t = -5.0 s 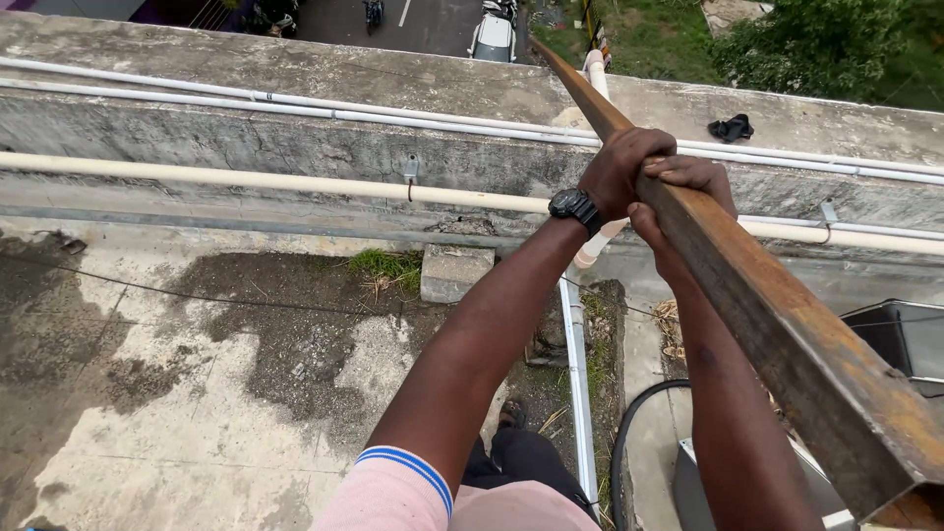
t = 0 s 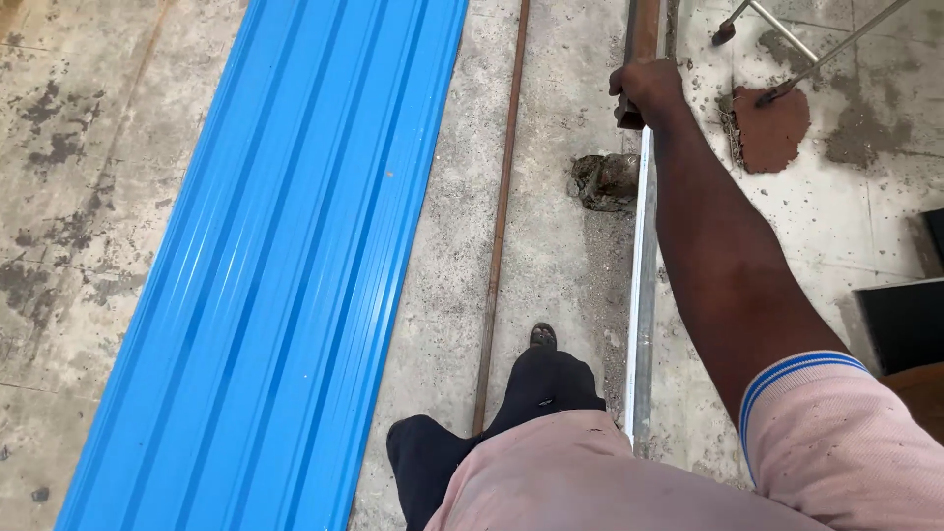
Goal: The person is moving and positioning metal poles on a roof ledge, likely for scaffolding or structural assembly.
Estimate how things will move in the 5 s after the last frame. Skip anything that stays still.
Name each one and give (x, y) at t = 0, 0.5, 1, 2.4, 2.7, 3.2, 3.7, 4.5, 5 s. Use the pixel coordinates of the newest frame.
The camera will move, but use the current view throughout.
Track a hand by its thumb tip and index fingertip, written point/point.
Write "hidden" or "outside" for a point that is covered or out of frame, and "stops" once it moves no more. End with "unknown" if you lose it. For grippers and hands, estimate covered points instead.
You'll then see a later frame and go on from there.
long rusty square metal pole: (643, 30) (529, 290) outside outside outside outside outside outside outside
right hand: (611, 83)/(619, 88) (489, 521)/(500, 519) outside outside outside outside outside outside outside

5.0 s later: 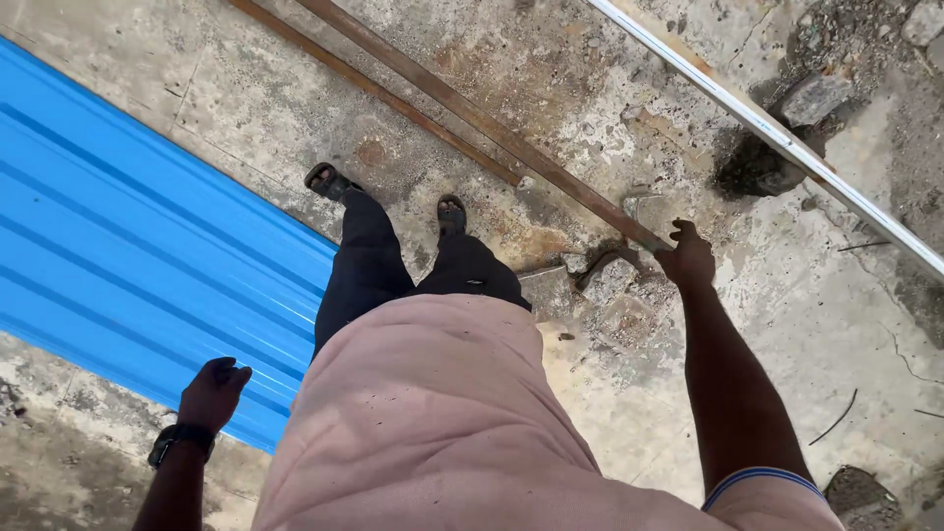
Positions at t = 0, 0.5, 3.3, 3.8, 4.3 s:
long rusty square metal pole: (450, 97) outside stops
left hand: (253, 374)/(234, 365) (277, 362)/(264, 358) unknown
right hand: (657, 249)/(678, 221) (566, 248)/(585, 228) outside outside unknown

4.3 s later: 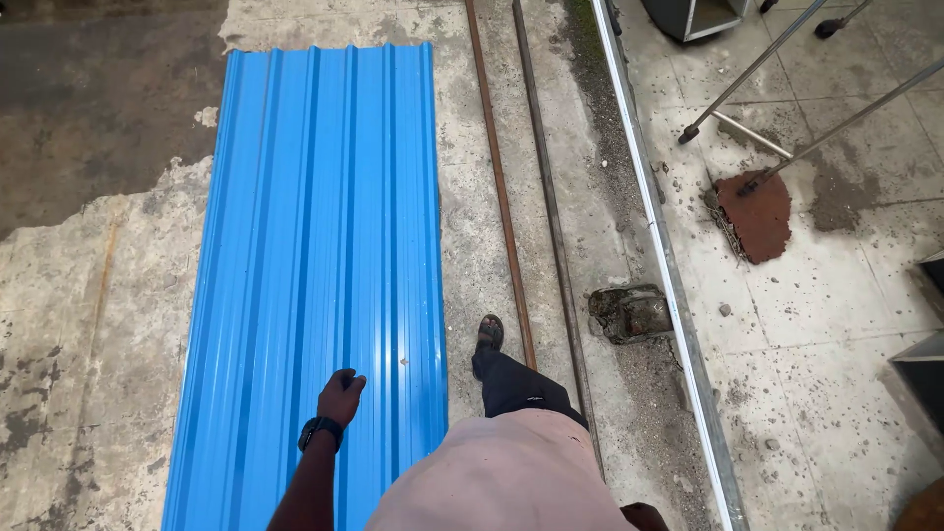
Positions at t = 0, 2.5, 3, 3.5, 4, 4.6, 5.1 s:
left hand: (363, 379)/(350, 372) (414, 104)/(412, 129) (439, 85)/(447, 101) (386, 115)/(388, 128) (265, 48)/(259, 67) outside outside

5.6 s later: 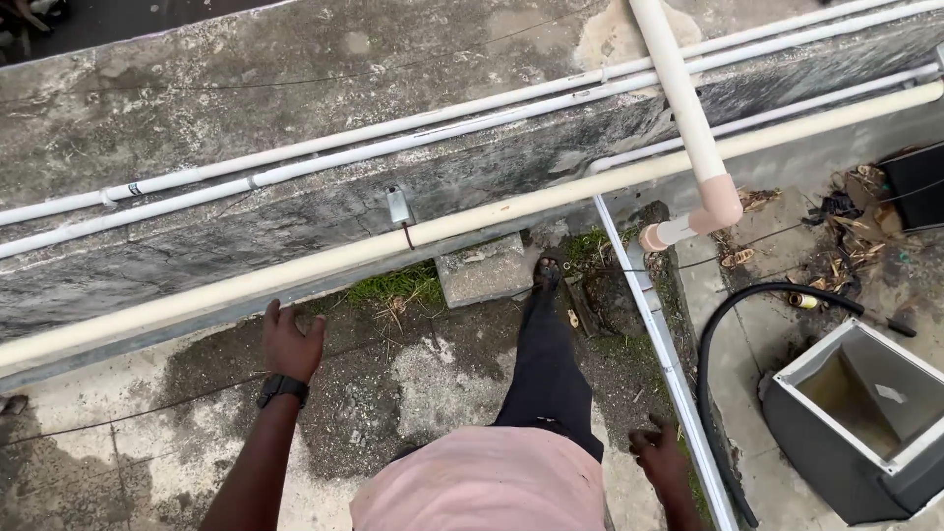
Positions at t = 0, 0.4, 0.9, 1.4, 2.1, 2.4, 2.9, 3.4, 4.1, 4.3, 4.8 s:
left hand: (320, 322)/(301, 311) (435, 49)/(405, 33) outside outside outside stops
right hand: (632, 435)/(648, 420) outside outside outside outside outside outside outside outside stops

